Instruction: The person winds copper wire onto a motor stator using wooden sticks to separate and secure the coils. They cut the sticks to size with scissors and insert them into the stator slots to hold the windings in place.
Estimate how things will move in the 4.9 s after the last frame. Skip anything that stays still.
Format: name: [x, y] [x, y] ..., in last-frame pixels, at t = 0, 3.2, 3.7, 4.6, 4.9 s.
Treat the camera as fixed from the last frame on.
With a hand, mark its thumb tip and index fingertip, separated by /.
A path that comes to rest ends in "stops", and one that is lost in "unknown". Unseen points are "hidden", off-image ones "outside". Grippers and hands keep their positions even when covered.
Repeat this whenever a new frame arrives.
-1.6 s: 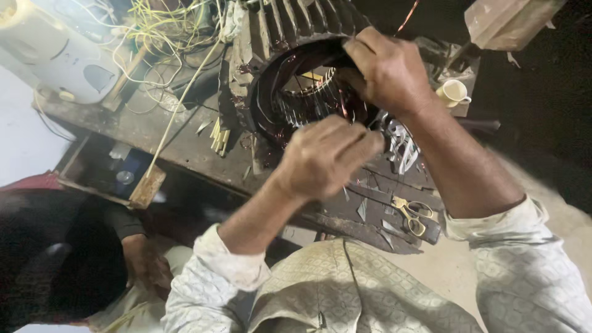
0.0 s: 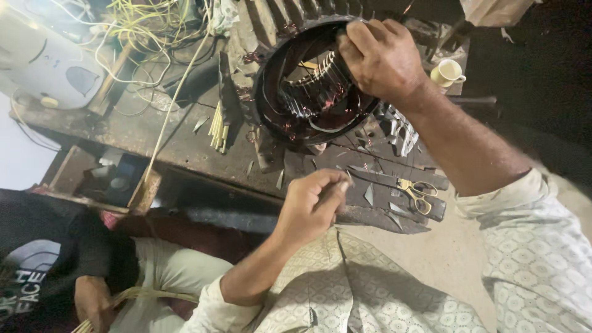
right hand: [344, 43]/[355, 51] [424, 89]/[428, 88] [414, 29]/[414, 20] [418, 90]/[420, 87] [375, 183]/[377, 177]

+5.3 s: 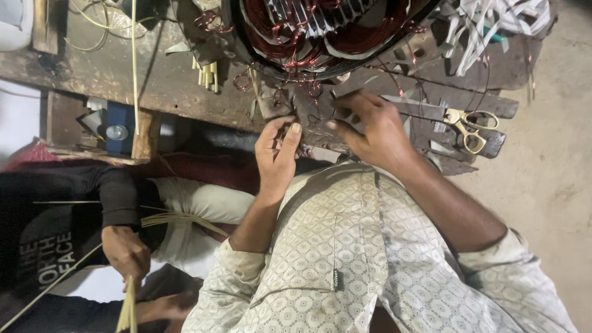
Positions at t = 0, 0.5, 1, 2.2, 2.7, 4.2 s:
short bent copper wire piece: [335, 102] [331, 104] [344, 89] [332, 89] [332, 91] [336, 97]
left hand: [295, 128]/[296, 121] [287, 135]/[284, 121] [272, 119]/[263, 109] [262, 56]/[228, 7] [275, 83]/[267, 76] outside
right hand: [335, 125]/[340, 108] [338, 119]/[339, 122] [343, 109]/[344, 111] [297, 83]/[308, 80] [302, 82]/[309, 75] [331, 119]/[337, 110]

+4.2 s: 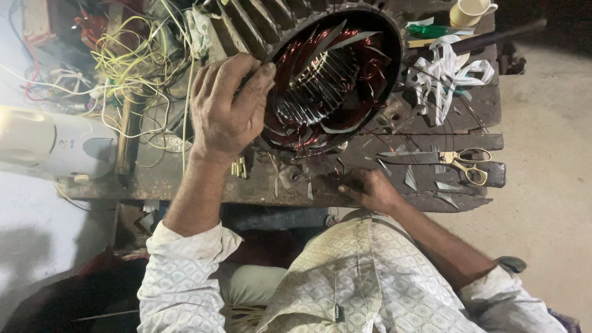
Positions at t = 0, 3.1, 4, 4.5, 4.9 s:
left hand: [269, 80]/[277, 62] [362, 93]/[346, 89] [407, 111]/[412, 114] [459, 109]/[462, 111] [431, 126]/[439, 126]
right hand: [339, 189]/[343, 181] [450, 60]/[449, 50] [453, 79]/[451, 75] [532, 67]/[524, 64] [548, 95]/[531, 80]

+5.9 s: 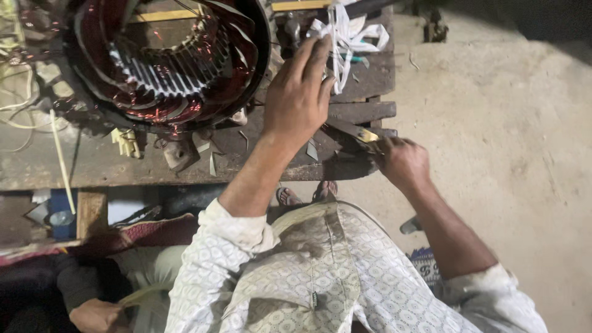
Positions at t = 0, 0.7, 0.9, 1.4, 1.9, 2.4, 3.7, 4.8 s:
gold-handled scissors: [364, 137] [345, 105] [347, 68] [352, 64] [351, 63] [345, 64] [358, 126] [358, 122]
left hand: [332, 80]/[326, 45] [325, 69]/[331, 54] [356, 92]/[364, 57] [361, 85]/[365, 69] [365, 79]/[365, 67] [365, 80]/[363, 71] [287, 114]/[296, 107] [213, 216]/[216, 216]
right hand: [372, 150]/[377, 137] [328, 130]/[345, 127] [328, 128]/[343, 122] [336, 122]/[349, 118] [342, 121]/[356, 117] [344, 119]/[357, 111] [360, 150]/[367, 132] [345, 101]/[344, 101]

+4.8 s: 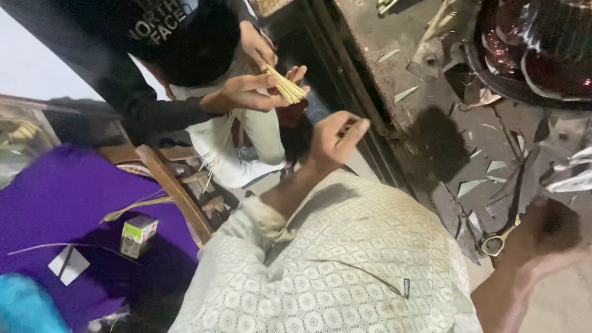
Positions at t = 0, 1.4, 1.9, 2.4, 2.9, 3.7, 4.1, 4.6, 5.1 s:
gold-handled scissors: [511, 222] [505, 231] [506, 231] [429, 181] [303, 124] [257, 133] [254, 135] [239, 136] [236, 142]
bundle of pale yellow sticks: hidden [270, 142] [255, 139] [245, 135] [231, 140] [235, 138] [234, 140] [219, 142] [218, 143]
left hand: [373, 131]/[368, 132] [266, 110]/[280, 110] [251, 132]/[263, 129] [245, 134]/[256, 131] [226, 134]/[241, 137] [239, 144]/[247, 144] [236, 143]/[246, 143] [218, 138]/[235, 146] [215, 141]/[226, 142]
right hand: [541, 204]/[540, 202] [487, 242]/[504, 237] [492, 246]/[525, 247] [432, 206]/[438, 186] [309, 139]/[323, 128] [269, 145]/[269, 139] [268, 150]/[264, 139] [247, 153]/[253, 146] [232, 163]/[246, 146]

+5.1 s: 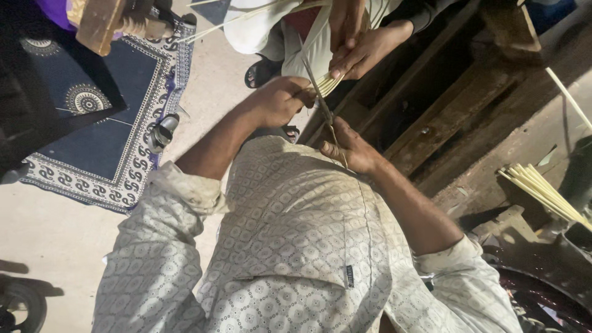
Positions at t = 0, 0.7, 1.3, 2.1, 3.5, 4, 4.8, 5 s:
gold-handled scissors: [327, 113] [330, 116] [336, 114] [337, 117] [340, 298] [335, 300] [336, 275] [352, 246]
bundle of pale yellow sticks: [316, 90] [311, 95] [315, 95] [294, 81] [396, 247] [400, 262] [399, 255] [399, 255]
left hand: [322, 91]/[320, 98] [315, 100]/[311, 115] [322, 98]/[328, 104] [304, 85]/[309, 93] [391, 252]/[408, 252] [395, 260]/[425, 271] [349, 177]/[357, 175] [314, 96]/[321, 93]
right hand: [313, 146]/[315, 107] [322, 147]/[326, 143] [330, 145]/[335, 146] [334, 148]/[348, 135] [328, 299]/[331, 306] [322, 303]/[328, 308] [322, 282]/[329, 286] [334, 259]/[343, 260]

